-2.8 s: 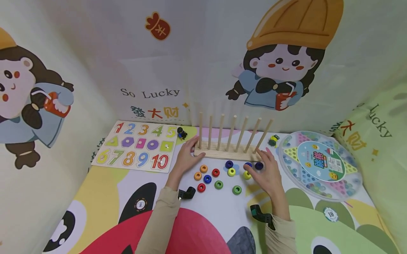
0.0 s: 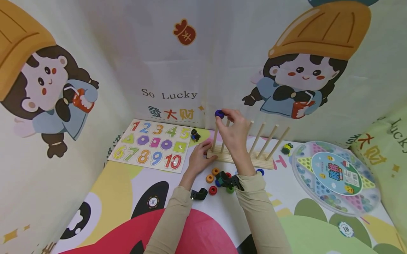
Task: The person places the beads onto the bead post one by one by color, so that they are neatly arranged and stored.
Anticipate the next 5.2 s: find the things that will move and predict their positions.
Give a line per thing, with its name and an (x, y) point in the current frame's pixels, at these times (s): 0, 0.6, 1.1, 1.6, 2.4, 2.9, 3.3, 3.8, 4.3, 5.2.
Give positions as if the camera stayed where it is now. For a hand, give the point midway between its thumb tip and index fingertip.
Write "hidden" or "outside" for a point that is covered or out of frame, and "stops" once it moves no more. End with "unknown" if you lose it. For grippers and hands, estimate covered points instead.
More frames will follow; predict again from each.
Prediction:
dark purple bead: (219, 114) (218, 118) (219, 118) (212, 150) stops
dark purple bead: (241, 169) (241, 169) (241, 169) (241, 169) (241, 169) (241, 169) (240, 154) (226, 130) (222, 118) (221, 114)
right hand: (219, 113) (218, 116) (218, 115) (228, 114) (243, 164) (239, 168) (239, 154) (226, 131) (222, 117) (219, 112)

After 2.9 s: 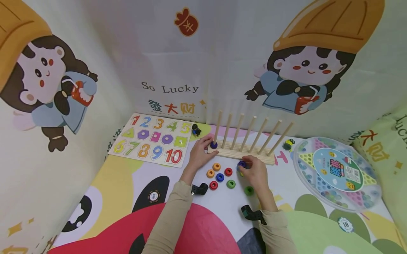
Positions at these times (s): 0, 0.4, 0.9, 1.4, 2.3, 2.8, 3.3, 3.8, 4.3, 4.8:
dark purple bead: (242, 164) (241, 150) (228, 126) (224, 113) (223, 109) (214, 143) stops
red bead: (228, 171) (228, 171) (228, 171) (228, 171) (228, 171) (228, 171) (228, 171) (228, 171) (229, 167) (232, 144)
right hand: (241, 164) (241, 150) (228, 127) (224, 112) (221, 107) (226, 120) (230, 160) (227, 173) (227, 168) (231, 146)

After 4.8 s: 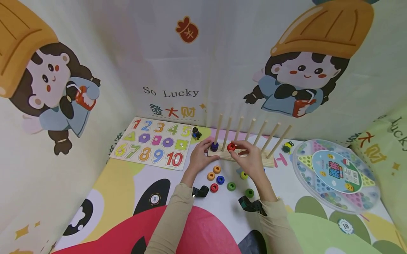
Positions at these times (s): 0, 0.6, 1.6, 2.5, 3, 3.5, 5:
red bead: (231, 147) (234, 120) (232, 115) (223, 149) stops
right hand: (231, 148) (235, 119) (232, 114) (231, 120) (233, 139) (231, 157) (214, 190)

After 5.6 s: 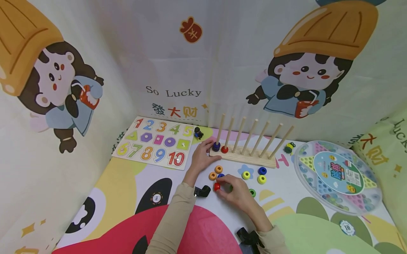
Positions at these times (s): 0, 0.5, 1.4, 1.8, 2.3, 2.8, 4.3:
red bead: (217, 186) (218, 187) (222, 178) (223, 170) (224, 163) (225, 158) (230, 135)
right hand: (216, 189) (217, 190) (221, 181) (223, 173) (224, 166) (225, 160) (231, 136)

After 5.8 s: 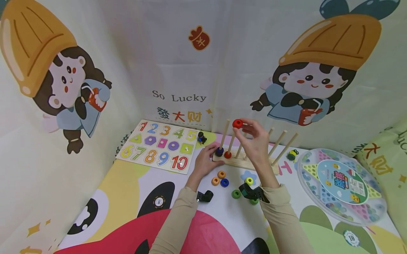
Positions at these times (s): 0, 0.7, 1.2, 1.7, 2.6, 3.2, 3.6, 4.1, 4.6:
red bead: (238, 123) (234, 130) (229, 152) stops
yellow bead: (249, 181) (249, 181) (249, 181) (249, 181) (250, 181) (248, 172) (251, 159) (250, 146) (248, 134)
right hand: (238, 125) (239, 126) (237, 140) (237, 160) (248, 183) (248, 175) (252, 161) (251, 148) (249, 136)

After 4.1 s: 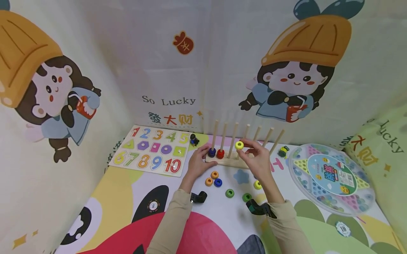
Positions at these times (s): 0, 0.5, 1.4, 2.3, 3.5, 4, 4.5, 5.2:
yellow bead: (239, 145) (237, 133) (238, 122) (229, 157) stops
yellow bead: (258, 185) (258, 185) (258, 185) (258, 185) (258, 185) (256, 184) (253, 179) (246, 164)
right hand: (240, 146) (237, 134) (238, 122) (247, 137) (261, 188) (259, 187) (254, 181) (247, 167)

